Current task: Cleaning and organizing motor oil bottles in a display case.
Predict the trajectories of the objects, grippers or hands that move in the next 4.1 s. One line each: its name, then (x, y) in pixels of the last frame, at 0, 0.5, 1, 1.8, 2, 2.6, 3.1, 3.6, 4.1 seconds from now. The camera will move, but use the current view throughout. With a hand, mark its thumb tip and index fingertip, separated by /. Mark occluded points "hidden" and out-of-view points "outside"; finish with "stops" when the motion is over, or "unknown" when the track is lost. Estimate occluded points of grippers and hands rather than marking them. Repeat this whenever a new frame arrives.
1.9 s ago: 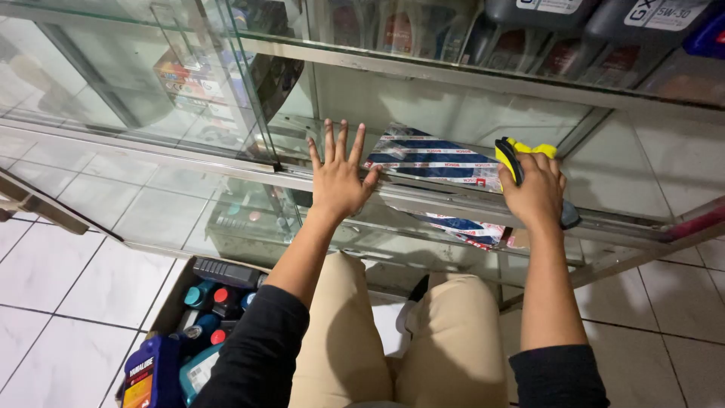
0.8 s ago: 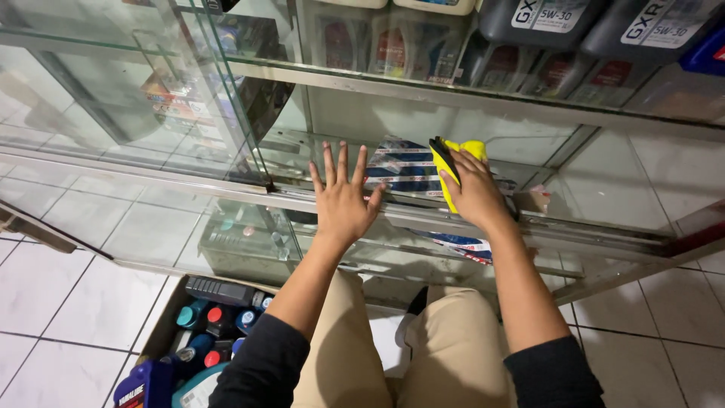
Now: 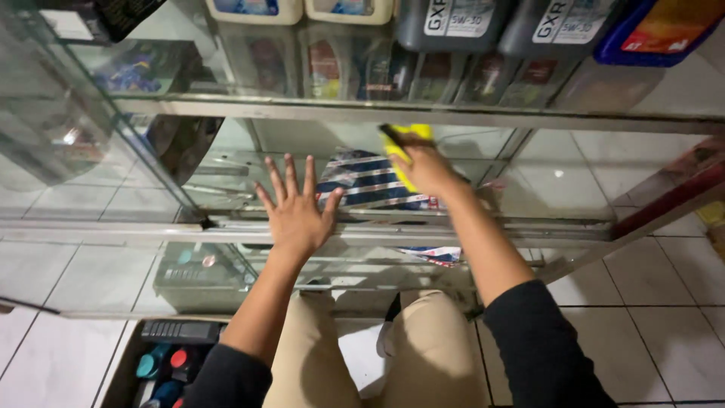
yellow and gray cleaning cloth: (408, 147) (566, 161) (487, 183) (304, 172) (327, 182) (421, 184) (428, 205) stops
left hand: (341, 192)/(309, 160) (344, 192)/(306, 157) (347, 197)/(311, 159) (275, 180)/(250, 155) (281, 181)/(259, 159) (302, 256)/(292, 222) (210, 362)/(198, 358) (228, 391)/(229, 389) (227, 368)/(218, 346)
right hand: (391, 159)/(398, 156) (542, 151)/(558, 163) (459, 198)/(463, 201) (287, 207)/(277, 194) (323, 208)/(309, 194) (379, 218)/(393, 191) (333, 312)/(324, 302) (281, 329)/(262, 337) (272, 334)/(248, 343)

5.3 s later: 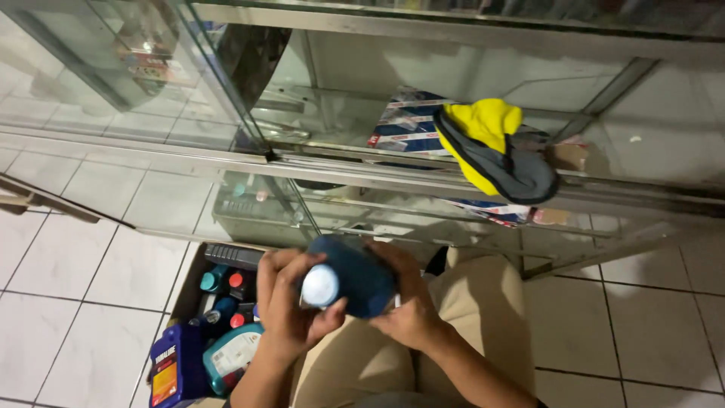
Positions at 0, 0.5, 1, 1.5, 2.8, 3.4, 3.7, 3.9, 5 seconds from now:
yellow and gray cleaning cloth: (494, 147) (494, 147) (554, 148) (610, 117) (557, 170) (631, 218) (717, 227) (595, 199) (567, 237)
blue Shell Advance oil bottle: (349, 278) (504, 252) (488, 217) (498, 192) (501, 201) (541, 245) (543, 243) (538, 254) (533, 238)
left hand: (348, 298)/(318, 254) (458, 336)/(450, 266) (464, 274)/(443, 240) (480, 248)/(458, 224) (496, 248)/(462, 205) (513, 289)/(480, 234) (502, 285)/(473, 234) (501, 292)/(472, 240) (500, 285)/(464, 240)
right hand: (356, 309)/(376, 246) (491, 264)/(495, 234) (539, 171)/(536, 124) (595, 128)/(599, 108) (528, 198)/(555, 178) (604, 220)/(609, 200) outside/(715, 213) (571, 214)/(602, 176) (535, 258)/(564, 235)

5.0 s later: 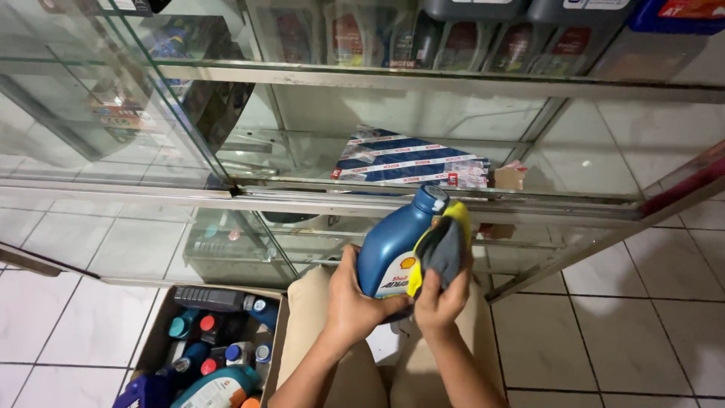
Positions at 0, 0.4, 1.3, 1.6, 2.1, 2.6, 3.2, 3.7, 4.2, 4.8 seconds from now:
yellow and gray cleaning cloth: (443, 247) (447, 230) (447, 253) (449, 242) (451, 283) (510, 215) (509, 184) (402, 235) (390, 208) (381, 217)
blue Shell Advance oil bottle: (399, 252) (397, 227) (400, 245) (401, 261) (404, 221) (415, 200) (429, 229) (423, 187) (430, 210) (420, 219)
left hand: (406, 300)/(370, 263) (392, 244)/(379, 227) (389, 249)/(375, 229) (384, 265)/(371, 241) (385, 228)/(372, 204) (348, 227)/(333, 189) (403, 284)/(396, 250) (384, 276)/(372, 225) (386, 292)/(368, 243) (387, 293)/(369, 262)
right hand: (432, 270)/(451, 246) (451, 242)/(436, 239) (439, 256)/(436, 260) (462, 234)/(450, 238) (471, 272)/(450, 268) (491, 212)/(514, 195) (512, 177)/(507, 168) (399, 277)/(409, 232) (379, 258)/(382, 198) (389, 251)/(380, 225)

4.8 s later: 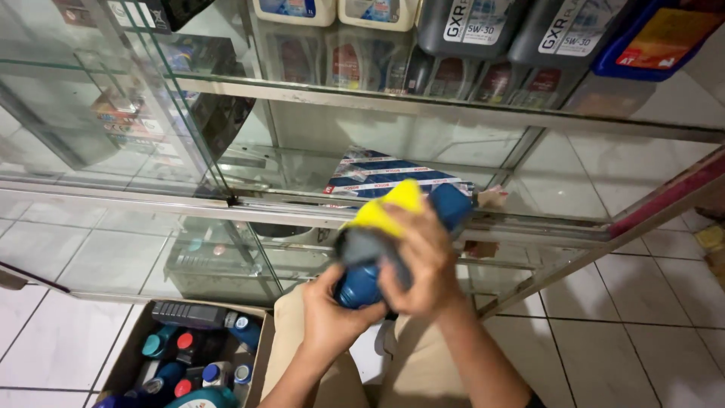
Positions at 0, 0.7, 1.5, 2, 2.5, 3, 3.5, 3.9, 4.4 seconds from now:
yellow and gray cleaning cloth: (379, 230) (379, 240) (463, 271) (460, 283) (476, 233) (397, 270) (390, 255) (438, 248) (467, 242)
blue Shell Advance oil bottle: (413, 236) (422, 232) (431, 211) (397, 239) (416, 264) (408, 261) (401, 269) (387, 253) (413, 268)
left hand: (381, 305)/(365, 275) (372, 294)/(355, 278) (416, 293)/(384, 221) (406, 279)/(385, 238) (414, 308)/(401, 253) (394, 330)/(391, 259) (393, 317)/(382, 272) (398, 308)/(369, 252) (410, 326)/(393, 250)
right hand: (386, 262)/(378, 238) (365, 278)/(368, 226) (482, 255)/(463, 233) (443, 293)/(442, 271) (462, 243)/(469, 217) (385, 325)/(376, 270) (375, 289)/(367, 257) (435, 261)/(432, 242) (472, 253)/(461, 244)

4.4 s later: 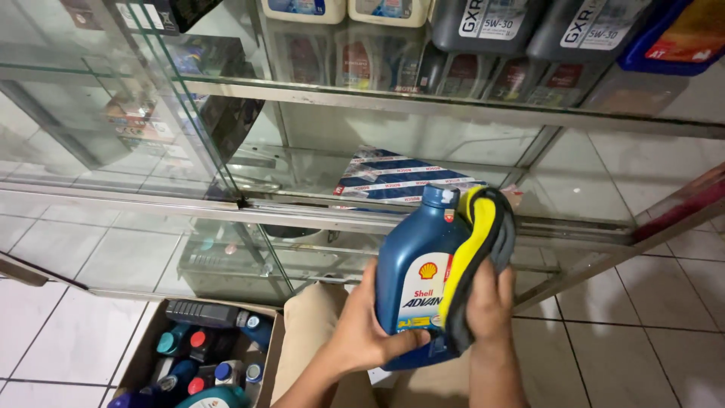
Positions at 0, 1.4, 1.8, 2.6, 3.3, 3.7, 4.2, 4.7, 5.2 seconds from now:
yellow and gray cleaning cloth: (480, 252) (445, 311) (480, 305) (433, 315) (409, 266) (452, 298) (476, 256) (475, 305) (449, 323)
blue Shell Advance oil bottle: (424, 281) (384, 242) (421, 234) (394, 272) (404, 300) (410, 283) (422, 306) (421, 276) (406, 277)
left hand: (419, 342)/(403, 261) (391, 281)/(384, 254) (365, 285)/(357, 249) (374, 329)/(399, 294) (383, 354)/(398, 294) (399, 352)/(410, 259) (404, 369)/(425, 276) (419, 345)/(403, 247) (413, 335)/(395, 258)
right hand: (486, 264)/(474, 253) (421, 320)/(439, 294) (436, 313)/(473, 293) (433, 331)/(443, 280) (436, 281)/(439, 223) (450, 311)/(430, 247) (474, 270)/(467, 252) (448, 311)/(471, 292) (426, 316)/(451, 292)

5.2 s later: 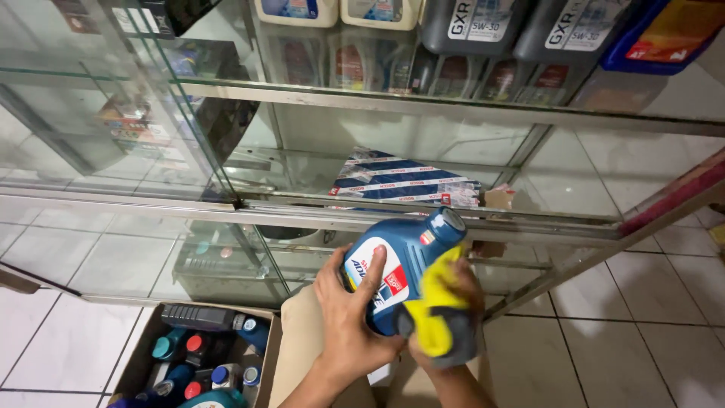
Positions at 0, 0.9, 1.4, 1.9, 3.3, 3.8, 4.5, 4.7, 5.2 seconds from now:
yellow and gray cleaning cloth: (441, 312) (521, 241) (525, 250) (371, 285) (425, 313) (452, 280) (410, 321) (451, 267) (454, 292)
blue Shell Advance oil bottle: (397, 269) (416, 291) (412, 271) (433, 253) (413, 241) (373, 264) (374, 254) (380, 244) (422, 209)
left hand: (406, 326)/(384, 250) (375, 314)/(362, 252) (395, 313)/(363, 260) (388, 323)/(365, 268) (391, 309)/(359, 260) (369, 286)/(374, 268) (357, 260)/(364, 248) (375, 246)/(368, 239) (398, 278)/(381, 210)
right hand: (418, 306)/(441, 281) (502, 251)/(523, 212) (507, 249)/(526, 224) (360, 320)/(371, 253) (413, 316)/(423, 287) (437, 316)/(438, 277) (400, 320)/(403, 299) (436, 265)/(442, 266) (449, 286)/(459, 259)

